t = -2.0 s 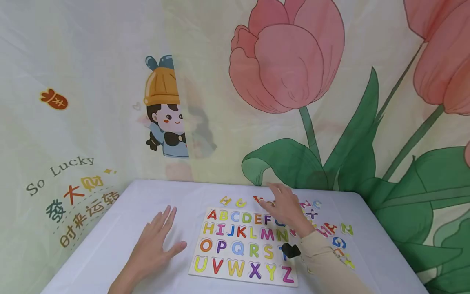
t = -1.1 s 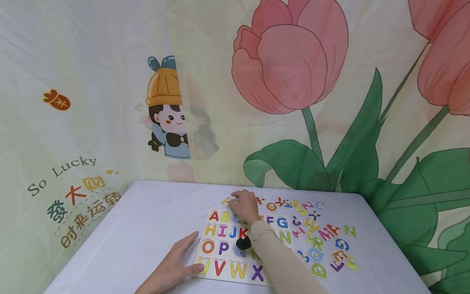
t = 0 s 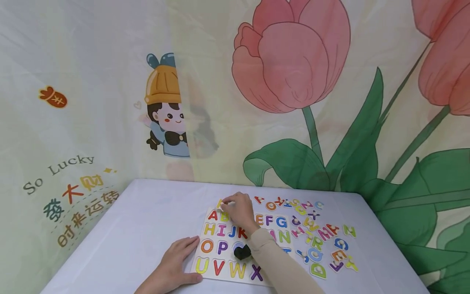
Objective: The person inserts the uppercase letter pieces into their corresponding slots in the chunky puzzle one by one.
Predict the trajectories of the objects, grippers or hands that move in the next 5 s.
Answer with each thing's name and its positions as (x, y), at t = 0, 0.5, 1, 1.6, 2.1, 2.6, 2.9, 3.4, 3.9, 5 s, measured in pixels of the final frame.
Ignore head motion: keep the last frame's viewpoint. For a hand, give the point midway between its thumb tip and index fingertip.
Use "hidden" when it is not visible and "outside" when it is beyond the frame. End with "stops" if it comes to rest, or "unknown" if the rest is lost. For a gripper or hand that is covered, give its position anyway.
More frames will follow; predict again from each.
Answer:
yellow-orange letter H piece: (221, 205) (210, 223) (208, 228) stops
yellow letter U piece: (242, 204) (242, 204) (242, 204) (242, 204) (242, 204) (233, 212) (219, 233) (202, 261) (200, 265) (201, 265)
right hand: (219, 205) (208, 224) (205, 228) (229, 209) (240, 204) (230, 212) (217, 233) (201, 262) (197, 267) (258, 201)

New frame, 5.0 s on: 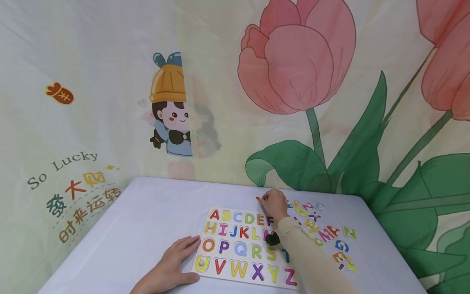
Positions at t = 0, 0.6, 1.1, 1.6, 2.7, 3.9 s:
red letter V piece: (260, 200) (246, 204) (229, 237) (220, 263) stops
right hand: (260, 201) (244, 204) (228, 237) (217, 261) (252, 214) (271, 206)

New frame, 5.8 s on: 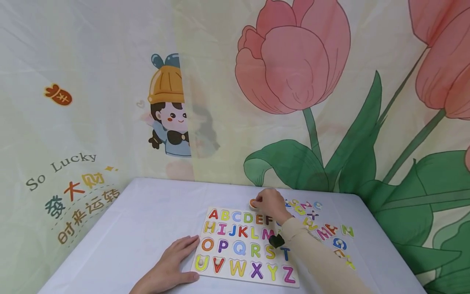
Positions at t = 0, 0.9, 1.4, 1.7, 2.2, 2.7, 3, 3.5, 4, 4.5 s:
orange letter O piece: (255, 203) (257, 205) (257, 205) (256, 206) (252, 211) (231, 233) (216, 238) (207, 243) stops
right hand: (252, 205) (256, 204) (255, 206) (255, 206) (250, 213) (229, 234) (214, 239) (206, 243) (204, 244) (247, 215)

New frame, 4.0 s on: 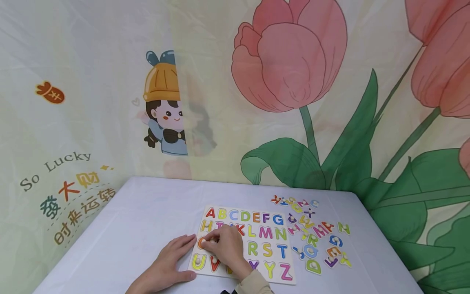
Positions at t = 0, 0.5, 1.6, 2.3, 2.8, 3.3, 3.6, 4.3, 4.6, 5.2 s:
red letter K piece: (276, 199) (276, 199) (275, 200) (268, 200) (267, 200) (267, 202) (266, 201) (245, 218) (240, 228) (239, 229)
right hand: (201, 244) (243, 214) (275, 202) (268, 203) (265, 203) (266, 202) (265, 201) (244, 217) (237, 226) (235, 230)

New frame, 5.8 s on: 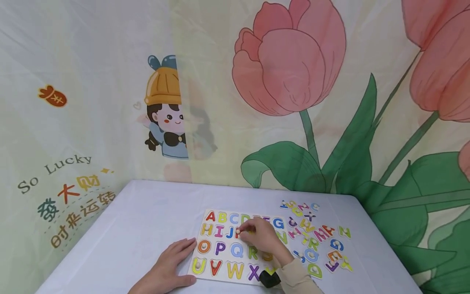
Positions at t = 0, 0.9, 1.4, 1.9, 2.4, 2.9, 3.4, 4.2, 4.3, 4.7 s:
blue letter T piece: (284, 205) (284, 205) (283, 205) (276, 204) (277, 206) (276, 207) (275, 206) (282, 244) (282, 249) (282, 254)
right hand: (238, 233) (283, 205) (281, 204) (276, 206) (275, 207) (275, 208) (273, 206) (281, 247) (282, 251) (280, 257)

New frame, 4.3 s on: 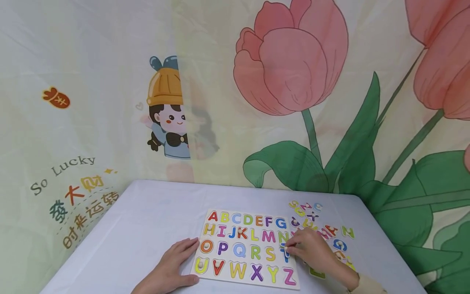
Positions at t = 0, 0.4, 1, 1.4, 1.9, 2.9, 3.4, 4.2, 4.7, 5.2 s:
purple letter P piece: (295, 222) (295, 222) (295, 222) (295, 221) (295, 220) (295, 220) (295, 219) (280, 216) (233, 231) (222, 246)
right hand: (284, 251) (283, 257) (292, 230) (293, 225) (292, 222) (294, 222) (293, 220) (277, 216) (232, 231) (219, 248)

